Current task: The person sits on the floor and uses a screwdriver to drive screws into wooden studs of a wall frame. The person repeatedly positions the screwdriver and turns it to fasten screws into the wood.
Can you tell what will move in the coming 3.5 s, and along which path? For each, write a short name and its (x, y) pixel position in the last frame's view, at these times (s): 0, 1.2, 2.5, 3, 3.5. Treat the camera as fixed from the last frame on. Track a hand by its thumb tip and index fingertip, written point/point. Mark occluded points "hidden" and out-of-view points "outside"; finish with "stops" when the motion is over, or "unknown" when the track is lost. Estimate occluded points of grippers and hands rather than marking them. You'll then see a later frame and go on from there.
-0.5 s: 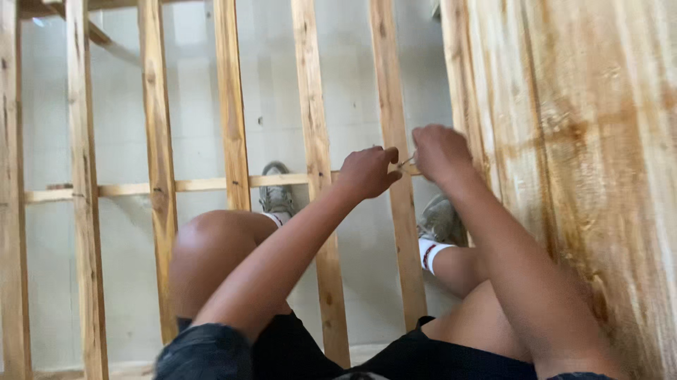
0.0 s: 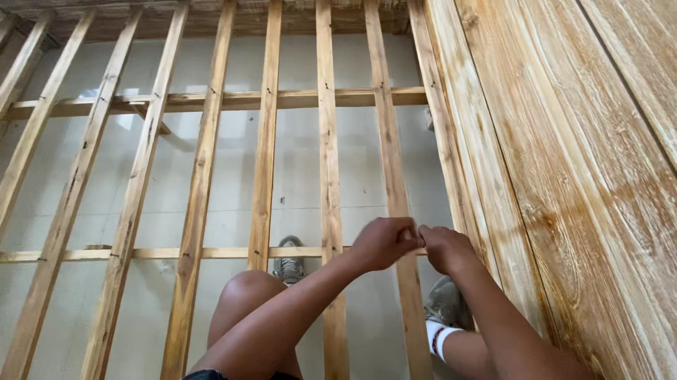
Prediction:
small metal screwdriver: (420, 239) hidden hidden (429, 245) (432, 245)
left hand: (419, 243)/(413, 240) (384, 224)/(385, 210) (424, 245)/(428, 234) (422, 247)/(424, 235) (428, 255)/(434, 243)
right hand: (431, 245)/(427, 247) (382, 215)/(380, 224) (428, 244)/(424, 234) (435, 243)/(427, 236) (437, 245)/(429, 234)

